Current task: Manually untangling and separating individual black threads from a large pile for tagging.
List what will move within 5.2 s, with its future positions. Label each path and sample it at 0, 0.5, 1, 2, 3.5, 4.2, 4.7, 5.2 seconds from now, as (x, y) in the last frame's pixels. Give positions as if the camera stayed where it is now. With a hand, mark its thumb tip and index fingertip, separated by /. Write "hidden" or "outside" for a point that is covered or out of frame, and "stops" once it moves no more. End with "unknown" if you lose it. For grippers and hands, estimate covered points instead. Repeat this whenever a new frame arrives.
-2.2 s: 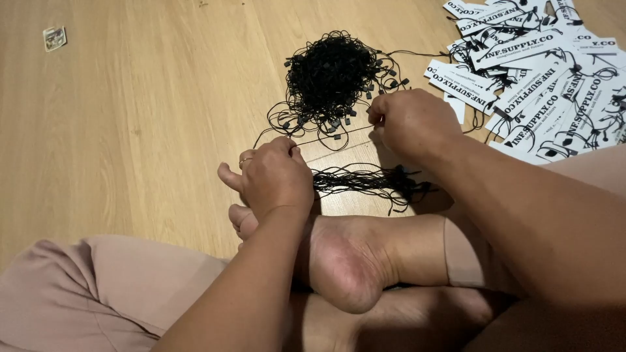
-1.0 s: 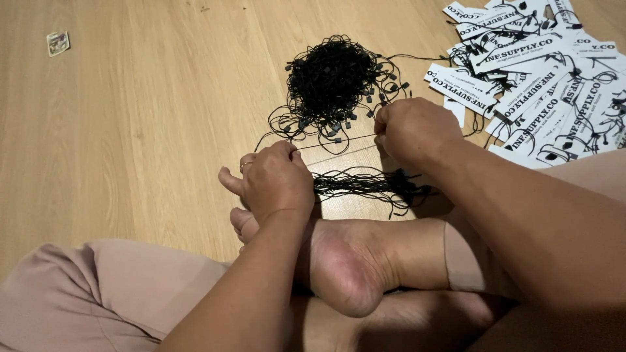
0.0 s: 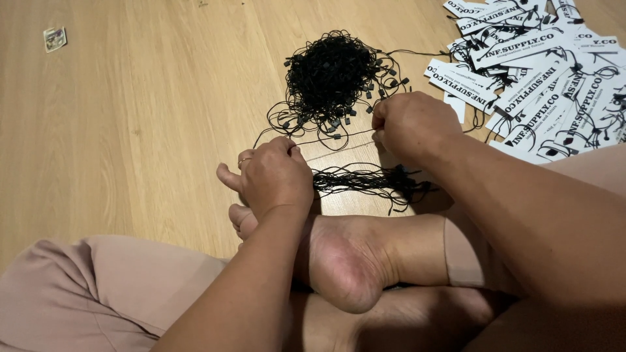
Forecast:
black tag string: hidden hidden hidden hidden (337, 128) (333, 116) (343, 149) hidden
left hand: (294, 152)/(295, 150) (293, 153)/(295, 149) (280, 169)/(285, 159) (267, 174)/(275, 161) (332, 137)/(334, 137) (274, 154)/(295, 144) (273, 157)/(283, 160) (376, 170)/(367, 126)
right hand: (385, 128)/(380, 131) (393, 123)/(385, 125) (408, 132)/(399, 136) (407, 128)/(404, 127) (344, 136)/(340, 135) (379, 108)/(371, 111) (406, 143)/(407, 144) (375, 139)/(370, 136)

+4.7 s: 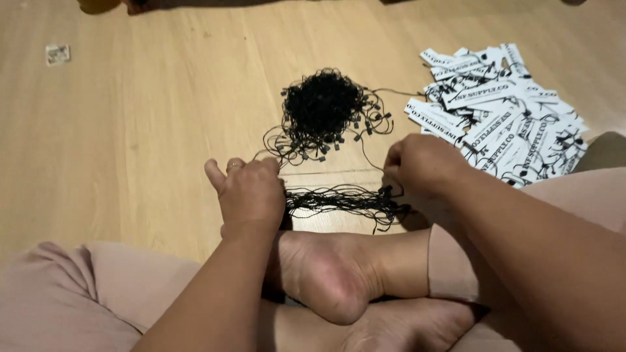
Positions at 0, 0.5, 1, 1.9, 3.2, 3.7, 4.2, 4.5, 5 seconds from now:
black tag string: hidden (354, 160) (332, 168) hidden hidden hidden hidden hidden hidden
black tag string: hidden hidden hidden hidden hidden hidden hidden (333, 152) (339, 140)
left hand: (266, 177)/(275, 180) (362, 192)/(355, 153) (274, 181)/(283, 185) (262, 173)/(258, 176) (314, 195)/(303, 176) (297, 168)/(296, 167) (303, 159)/(296, 162) (326, 157)/(325, 160) (291, 167)/(299, 166)
right hand: (389, 169)/(389, 171) (362, 164)/(358, 162) (388, 161)/(388, 163) (361, 171)/(358, 163) (369, 177)/(372, 176) (355, 164)/(353, 160) (351, 162)/(350, 155) (330, 170)/(317, 156) (376, 124)/(373, 133)

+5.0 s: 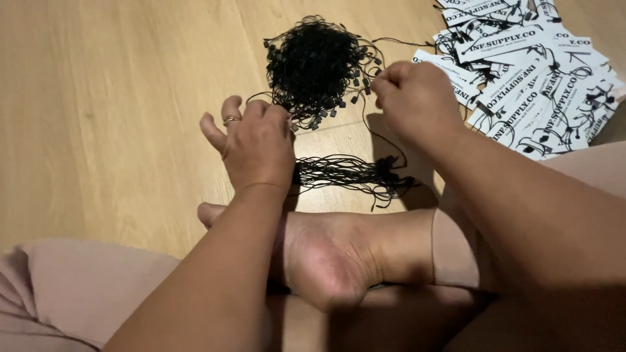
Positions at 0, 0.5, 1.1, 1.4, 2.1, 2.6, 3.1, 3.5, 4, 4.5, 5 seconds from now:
black tag string: (333, 102) (338, 91) (333, 107) (333, 138) hidden hidden hidden hidden hidden hidden hidden
black tag string: hidden hidden hidden hidden hidden (324, 129) (324, 104) (326, 160) hidden hidden hidden
left hand: (278, 135)/(286, 133) (269, 132)/(249, 105) (310, 127)/(313, 120) (265, 142)/(274, 152) (297, 132)/(279, 131) (315, 130)/(315, 133) (251, 134)/(258, 141) (247, 162)/(258, 175) (311, 145)/(307, 134) (329, 107)/(330, 105) (331, 124)/(330, 103)
right hand: (377, 82)/(373, 93) (406, 73)/(391, 86) (355, 87)/(345, 89) (391, 126)/(392, 126) (371, 142)/(373, 140) (325, 144)/(305, 119) (394, 81)/(386, 77) (395, 149)/(385, 158) (368, 140)/(370, 136) (323, 137)/(311, 122) (329, 152)/(323, 152)

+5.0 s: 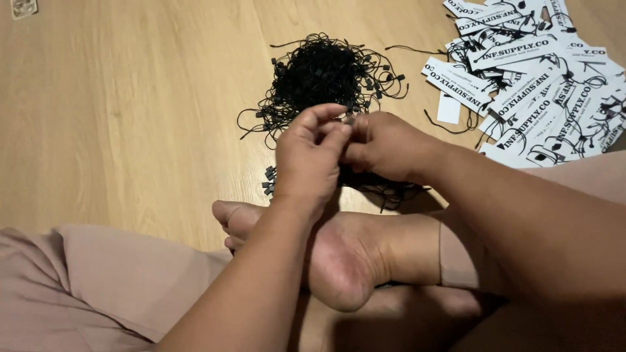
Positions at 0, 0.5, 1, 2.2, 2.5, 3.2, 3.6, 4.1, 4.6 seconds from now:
black tag string: (348, 115) (342, 107) (342, 166) hidden hidden hidden hidden hidden hidden
black tag string: hidden hidden hidden (333, 107) (335, 104) (330, 132) (342, 118) (345, 166) hidden
left hand: (343, 128)/(343, 108) (284, 142)/(289, 136) (278, 172)/(275, 177) (282, 136)/(294, 132) (258, 146)/(279, 140) (327, 139)/(328, 135) (287, 143)/(292, 140) (301, 175)/(290, 165) (300, 128)/(298, 126)
right hand: (340, 156)/(334, 156) (404, 87)/(397, 88) (396, 155)/(395, 154) (379, 100)/(375, 98) (394, 87)/(391, 95) (337, 134)/(331, 131) (400, 103)/(395, 108) (409, 157)/(400, 157) (367, 126)/(361, 118)

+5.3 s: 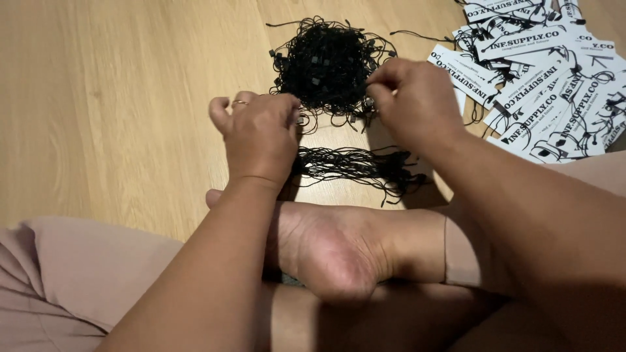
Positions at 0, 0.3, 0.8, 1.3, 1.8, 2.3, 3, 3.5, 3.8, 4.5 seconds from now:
black tag string: (333, 98) (327, 108) (328, 101) (329, 146) hidden hidden hidden hidden hidden hidden
black tag string: hidden hidden hidden hidden hidden hidden (339, 106) (336, 111) (347, 87) (328, 119)
left hand: (290, 121)/(297, 125) (296, 131)/(308, 121) (289, 121)/(294, 126) (253, 142)/(264, 152) (286, 127)/(286, 122) (306, 105)/(310, 107) (315, 122)/(323, 116) (334, 120)/(332, 121) (289, 117)/(296, 117) (246, 139)/(250, 146)
right hand: (372, 86)/(365, 85) (376, 101)/(375, 53) (362, 94)/(360, 93) (387, 142)/(391, 143) (374, 139)/(373, 133) (343, 119)/(337, 103) (365, 96)/(362, 107) (346, 112)/(344, 113) (411, 67)/(408, 75) (397, 107)/(397, 112)

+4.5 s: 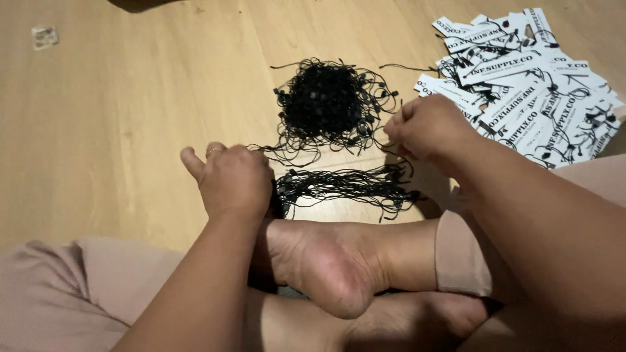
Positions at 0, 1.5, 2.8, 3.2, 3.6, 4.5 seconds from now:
black tag string: hidden (334, 136) (324, 138) (336, 131) (344, 169) hidden
left hand: (254, 167)/(259, 173) (320, 153)/(327, 144) (317, 138)/(316, 141) (286, 159)/(289, 156) (279, 179)/(291, 181) (296, 144)/(284, 139)
right hand: (389, 131)/(389, 136) (343, 136)/(337, 138) (332, 133)/(327, 132) (388, 114)/(388, 116) (398, 160)/(401, 161) (350, 149)/(346, 143)

